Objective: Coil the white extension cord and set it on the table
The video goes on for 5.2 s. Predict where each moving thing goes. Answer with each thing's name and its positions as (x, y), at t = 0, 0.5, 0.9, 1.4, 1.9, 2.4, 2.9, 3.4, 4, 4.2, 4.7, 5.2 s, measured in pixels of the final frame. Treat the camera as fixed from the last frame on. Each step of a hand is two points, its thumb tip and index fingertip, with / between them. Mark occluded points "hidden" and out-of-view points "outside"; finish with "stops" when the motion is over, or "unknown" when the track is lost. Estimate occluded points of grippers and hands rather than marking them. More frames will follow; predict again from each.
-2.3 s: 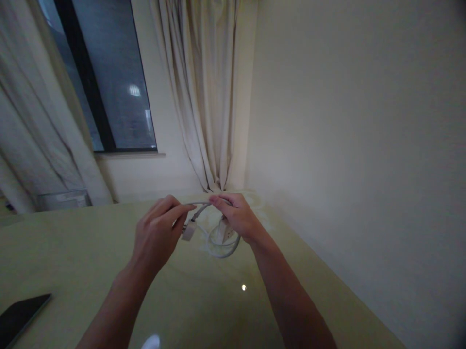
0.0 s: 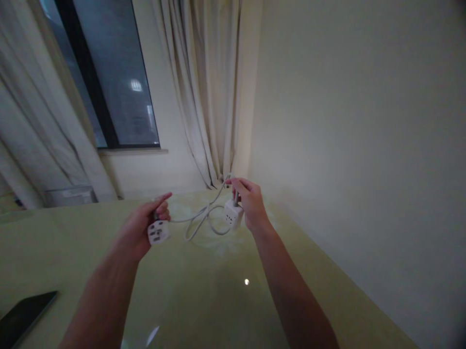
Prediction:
white extension cord with power strip: (208, 215) (214, 227) (204, 237) (208, 236) (210, 241) (204, 236) (204, 243) (216, 251) (210, 257) (215, 246) (225, 221) (218, 218)
left hand: (163, 203)/(170, 196) (200, 202)/(201, 205) (205, 200)/(209, 205) (202, 204)/(196, 216) (196, 207)/(193, 203) (201, 208)/(200, 204) (204, 216)/(204, 211) (198, 218)/(199, 210) (202, 205)/(192, 207) (205, 209)/(194, 214) (200, 214)/(193, 224) (199, 211)/(186, 226)
right hand: (231, 178)/(226, 184) (207, 190)/(214, 193) (200, 210)/(202, 203) (217, 201)/(214, 199) (214, 217)/(217, 213) (203, 217)/(204, 209) (200, 224)/(207, 221) (203, 214)/(195, 205) (222, 193)/(220, 185) (226, 192)/(227, 186) (269, 184)/(273, 185) (272, 186)/(266, 188)

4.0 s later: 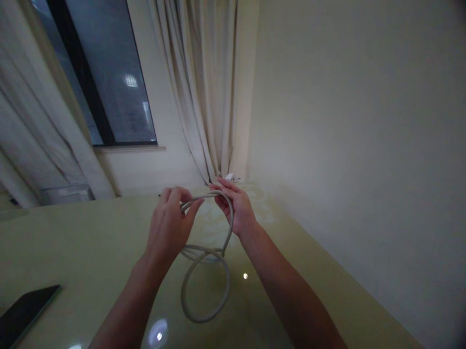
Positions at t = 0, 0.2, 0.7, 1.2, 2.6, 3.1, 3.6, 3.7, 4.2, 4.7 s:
white extension cord with power strip: (208, 249) (213, 239) (223, 215) (216, 213) (196, 223) (205, 227) (201, 219) (195, 215) (191, 205) (208, 206)
left hand: (200, 199)/(190, 201) (202, 203)/(192, 208) (198, 208)/(191, 218) (197, 205)/(185, 220) unknown
right hand: (219, 188)/(217, 180) (223, 186)/(224, 181) (266, 179)/(270, 180) (269, 181)/(263, 183) (260, 164)/(250, 169) (269, 168)/(255, 174) (239, 171)/(234, 187) (221, 178)/(222, 189) (194, 197)/(213, 188) (216, 179)/(236, 180)

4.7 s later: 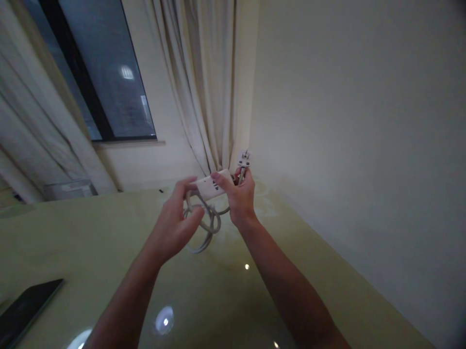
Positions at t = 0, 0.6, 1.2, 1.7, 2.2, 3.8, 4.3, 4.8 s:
white extension cord with power strip: (208, 202) (203, 203) (182, 206) (203, 215) (203, 215) (209, 234) (214, 226) (212, 223)
left hand: (200, 203)/(196, 182) (174, 185)/(178, 198) (127, 190)/(137, 194) (150, 189)/(156, 198) (151, 183)/(154, 192) (194, 201)/(195, 205) (190, 214)/(192, 213) (195, 215)/(185, 218)
right hand: (215, 173)/(237, 173) (273, 163)/(268, 176) (273, 163)/(268, 170) (236, 165)/(216, 173) (233, 174)/(234, 174) unknown

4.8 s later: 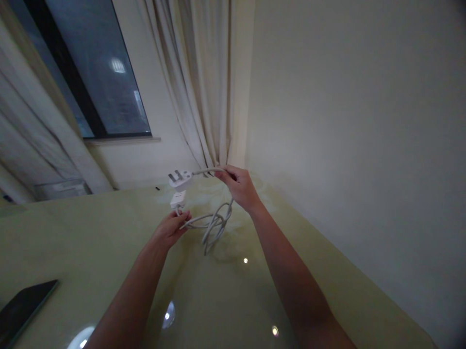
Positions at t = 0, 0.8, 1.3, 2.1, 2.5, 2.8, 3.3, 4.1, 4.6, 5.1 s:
white extension cord with power strip: (211, 219) (208, 216) (202, 215) (200, 220) (200, 222) (197, 223) (181, 228) (190, 229) (191, 226) (196, 221)
left hand: (194, 212)/(184, 215) (209, 218)/(204, 214) (204, 207)/(200, 209) (204, 201)/(204, 213) (208, 210)/(204, 219) (189, 201)/(185, 204) (151, 203)/(149, 204) (193, 223)/(190, 223) (189, 215)/(182, 219) (193, 205)/(192, 203)
right hand: (214, 171)/(212, 175) (207, 190)/(211, 190) (208, 202)/(213, 200) (204, 210)/(210, 208) (204, 218)/(200, 210) (199, 216)/(205, 212) (203, 219)/(214, 232) (190, 251)/(192, 223) (203, 221)/(206, 213) (199, 205)/(201, 200)

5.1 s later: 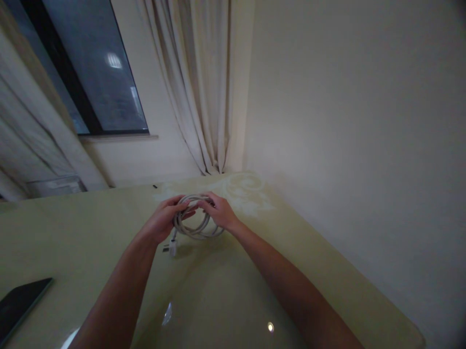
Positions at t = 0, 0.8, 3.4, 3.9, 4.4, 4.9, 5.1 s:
white extension cord with power strip: (194, 218) (218, 190) (180, 206) (190, 206) (202, 205) (211, 195) (215, 191)
left hand: (191, 202)/(190, 200) (189, 208)/(188, 205) (167, 198)/(170, 201) (172, 193)/(176, 198) (185, 187)/(187, 185) (203, 197)/(195, 172) (208, 198)/(206, 188)
right hand: (198, 202)/(199, 198) (232, 165)/(231, 179) (180, 215)/(189, 208) (193, 208)/(200, 199) unknown

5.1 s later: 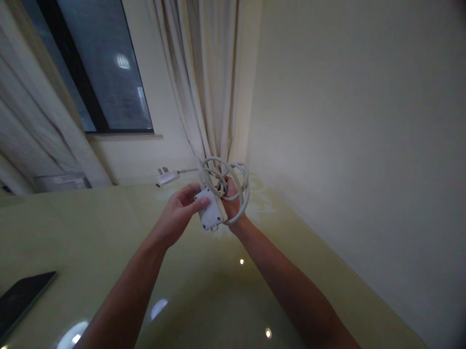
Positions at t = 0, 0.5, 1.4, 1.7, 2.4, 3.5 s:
white extension cord with power strip: (217, 192) (207, 192) (192, 181) (189, 183) (203, 190) (168, 222)
left hand: (210, 199)/(208, 189) (207, 210)/(208, 199) (190, 184)/(188, 182) (192, 185)/(187, 185) (220, 205)/(213, 203) (155, 225)/(159, 221)

